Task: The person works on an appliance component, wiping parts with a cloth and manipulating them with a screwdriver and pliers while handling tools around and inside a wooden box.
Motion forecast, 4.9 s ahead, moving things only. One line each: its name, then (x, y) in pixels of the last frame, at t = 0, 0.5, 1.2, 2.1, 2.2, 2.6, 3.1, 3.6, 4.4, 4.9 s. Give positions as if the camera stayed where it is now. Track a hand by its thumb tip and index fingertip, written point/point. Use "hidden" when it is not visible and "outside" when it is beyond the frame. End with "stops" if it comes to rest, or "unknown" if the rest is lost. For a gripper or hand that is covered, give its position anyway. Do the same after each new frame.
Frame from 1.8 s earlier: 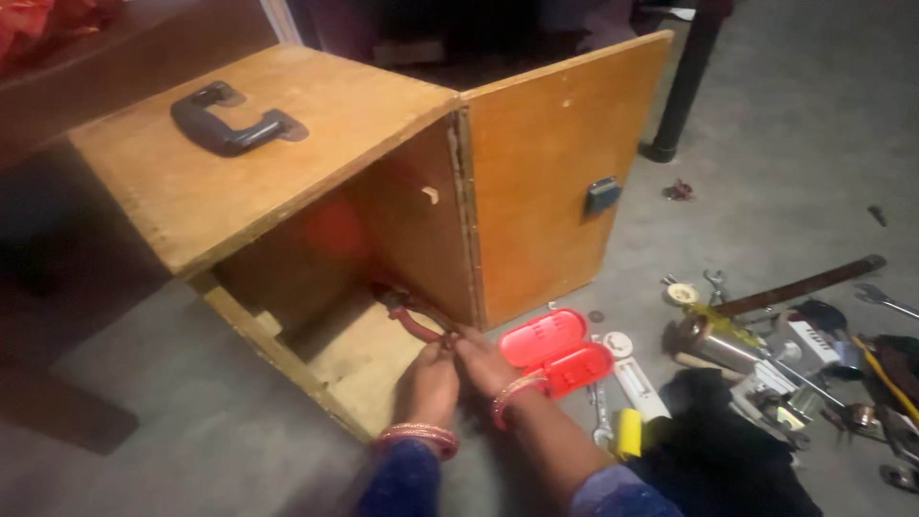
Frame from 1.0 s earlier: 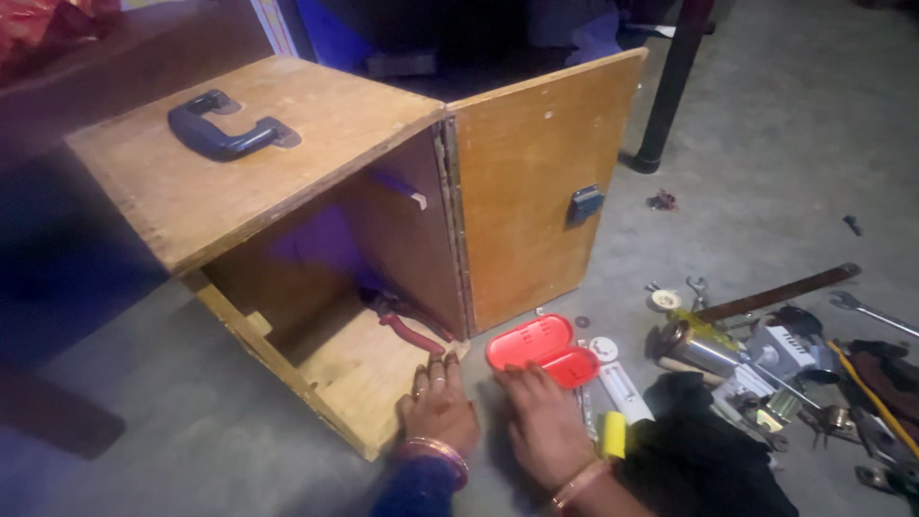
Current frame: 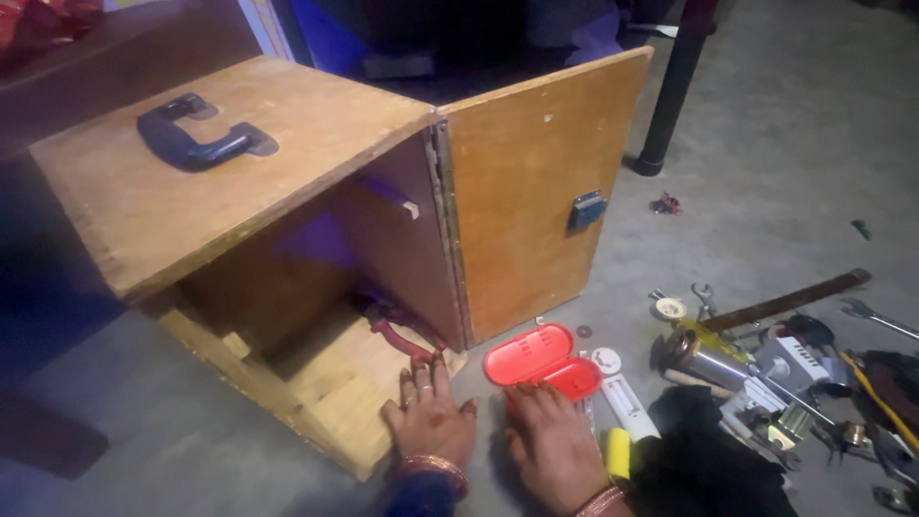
left hand: (472, 402)/(431, 356) (471, 388)/(424, 351) (474, 388)/(425, 350) (476, 396)/(429, 348) (484, 389)/(430, 353) (500, 395)/(466, 349) (609, 437)/(563, 358) (660, 464)/(630, 378) (656, 444)/(636, 360) (660, 442)/(637, 371)
right hand: (515, 437)/(514, 385) (518, 434)/(520, 387) (521, 432)/(526, 387) (512, 441)/(490, 378) (517, 443)/(492, 378) (551, 453)/(531, 383) (674, 502)/(649, 425) (752, 488)/(741, 422) (756, 445)/(764, 413) (783, 417)/(797, 406)

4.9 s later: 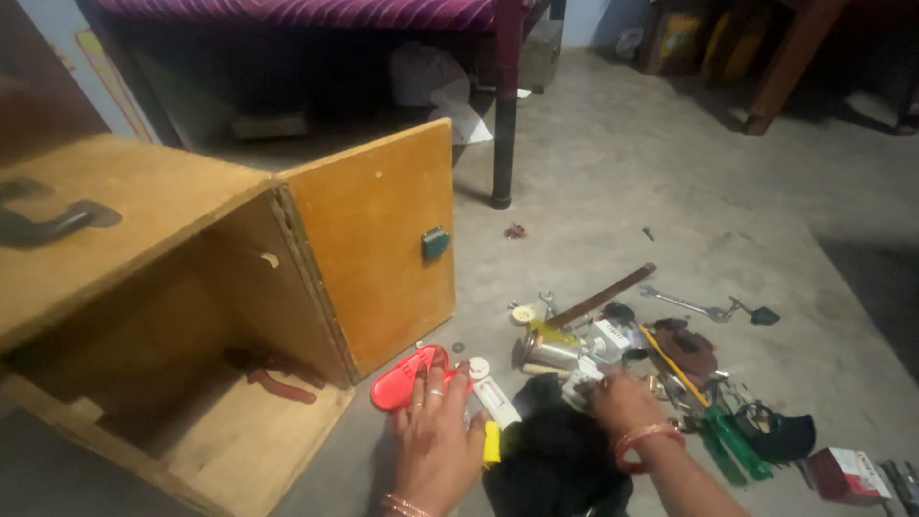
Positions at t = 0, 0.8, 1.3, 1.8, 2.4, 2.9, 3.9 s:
yellow-handled screwdriver: (582, 352) (582, 352) (576, 321) (518, 402) (488, 386) (525, 377) (555, 363)
left hand: (483, 418)/(461, 368) (484, 418)/(468, 367) (481, 408)/(467, 364) (490, 438)/(483, 415) (478, 423)/(474, 421) (501, 413)/(496, 400) (517, 404)/(509, 377)
right hand: (591, 384)/(602, 374) (591, 385)/(599, 355) (608, 334)/(607, 328) (547, 390)/(541, 384) (558, 466)/(544, 428) (513, 377)/(512, 391) (542, 348)/(524, 369)

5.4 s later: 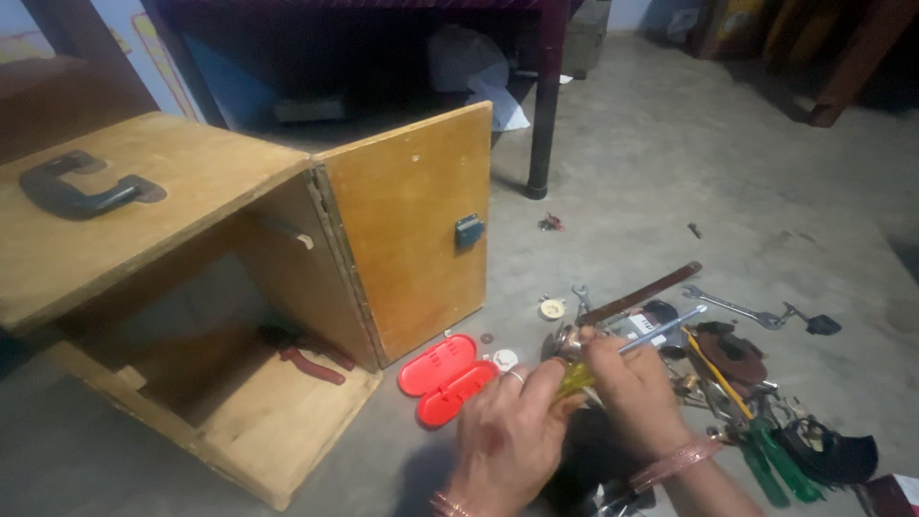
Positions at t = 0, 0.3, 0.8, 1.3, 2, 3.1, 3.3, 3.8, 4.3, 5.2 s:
yellow-handled screwdriver: (610, 358) (624, 362) (620, 360) (632, 352) (613, 356) (591, 402) (591, 403) (568, 375) (493, 389) (506, 357)
left hand: (579, 395)/(558, 365) (585, 401)/(577, 389) (588, 397)/(565, 368) (581, 396)/(567, 373) (544, 382)/(534, 351) (546, 439)/(538, 425) (551, 439)/(540, 425) (575, 403)/(553, 384) (469, 359)/(500, 366) (494, 356)/(518, 358)
right hand: (589, 337)/(573, 362) (600, 345)/(611, 379) (603, 328)/(609, 368) (618, 319)/(617, 359) (634, 322)/(607, 346) (670, 340)/(626, 401) (670, 341)/(627, 401) (627, 311)/(602, 330) (514, 403)/(498, 416) (533, 368)/(519, 425)

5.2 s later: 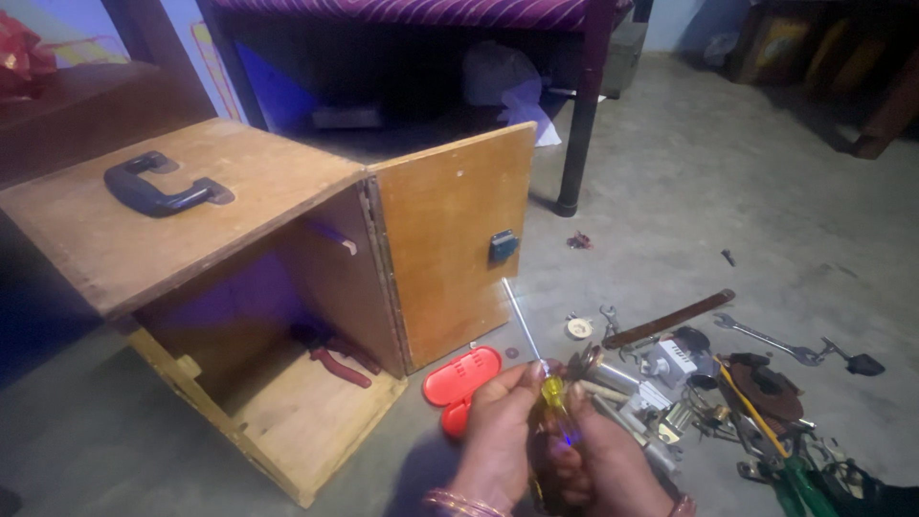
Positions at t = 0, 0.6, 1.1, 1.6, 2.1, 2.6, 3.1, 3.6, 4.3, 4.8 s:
yellow-handled screwdriver: (546, 371) (561, 374) (562, 361) (560, 363) (557, 360) (559, 370) (565, 367) (583, 354) (623, 385) (606, 383)
left hand: (535, 369)/(557, 373) (550, 369)/(577, 365) (550, 361)/(574, 364) (561, 357)/(574, 371) (547, 354)/(567, 359) (543, 372)/(575, 370) (556, 361)/(581, 365) (588, 381)/(590, 370) (586, 405)/(591, 375) (581, 403)/(577, 403)
right hand: (572, 384)/(557, 439) (592, 391)/(574, 443) (599, 384)/(575, 417) (579, 399)/(587, 383) (584, 392)/(576, 405) (593, 379)/(574, 425) (598, 380)/(584, 435) (613, 382)/(575, 389) (614, 360)/(600, 380) (608, 366)/(601, 399)

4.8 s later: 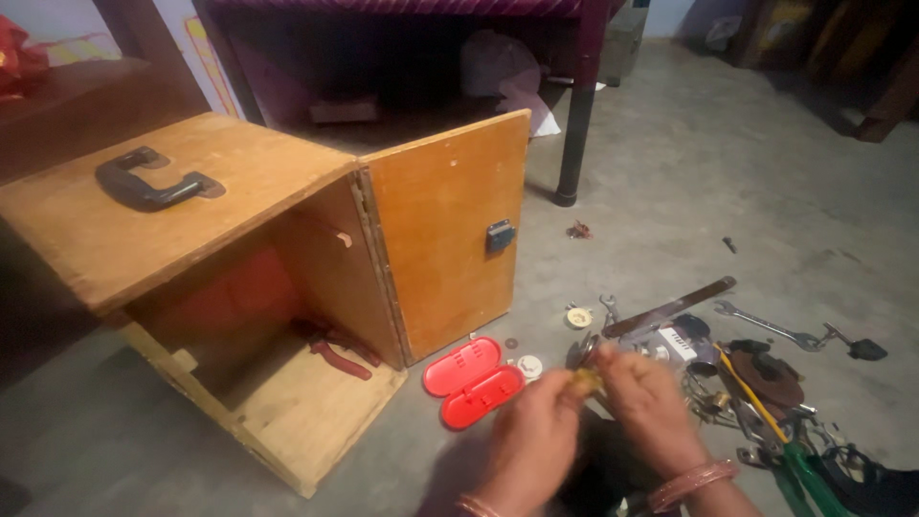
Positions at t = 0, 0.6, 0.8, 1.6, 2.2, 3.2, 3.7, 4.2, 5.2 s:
yellow-handled screwdriver: (603, 371) (528, 373) (517, 358) (535, 352) (532, 350) (563, 359) (555, 359) (558, 373) (515, 368)
black cloth: (603, 462) (577, 445) (559, 439) (551, 423) (546, 427) (578, 423) (572, 425) (577, 432) (543, 432)
left hand: (577, 390)/(573, 390) (505, 383)/(528, 384) (499, 381)/(518, 371) (527, 386)/(541, 358) (522, 389)/(534, 356) (545, 385)/(560, 379) (538, 382)/(562, 386) (546, 381)/(561, 377) (507, 364)/(544, 373)
right hand: (606, 353)/(599, 386) (583, 430)/(585, 402) (570, 429)/(567, 394) (545, 427)/(553, 386) (541, 430)/(548, 392) (584, 394)/(587, 388) (576, 394)/(568, 387) (579, 391)/(570, 388) (539, 431)/(529, 430)

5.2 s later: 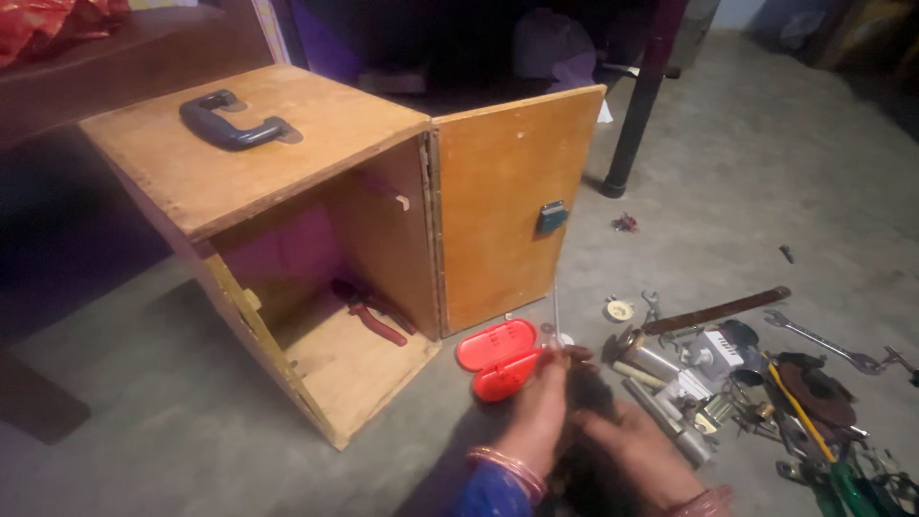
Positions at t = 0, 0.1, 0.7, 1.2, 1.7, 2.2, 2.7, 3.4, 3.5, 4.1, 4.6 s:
yellow-handled screwdriver: (559, 352) (554, 352) (605, 360) (622, 380) (647, 422) (627, 424) (623, 417) (617, 409) (607, 407) (560, 363) (649, 406)
black cloth: (589, 416) (578, 424) (627, 406) (632, 372) (648, 390) (648, 393) (645, 395) (644, 392) (637, 394) (618, 415) (656, 416)
left hand: (553, 347)/(587, 361) (535, 335)/(579, 364) (603, 372)/(591, 373) (618, 387)/(612, 397) (641, 396)/(648, 442) (625, 382)/(628, 434) (622, 396)/(599, 394) (617, 380)/(615, 389) (601, 381)/(602, 386) (539, 313)/(553, 317) (638, 413)/(659, 398)
right hand: (579, 416)/(566, 414) (569, 426)/(557, 423) (627, 384)/(616, 372) (638, 368)/(625, 376) (704, 349)/(673, 378) (674, 362)/(656, 368) (655, 369)/(641, 406) (652, 364)/(645, 377) (643, 380)/(633, 382) (639, 384)/(632, 386) (673, 348)/(648, 353)

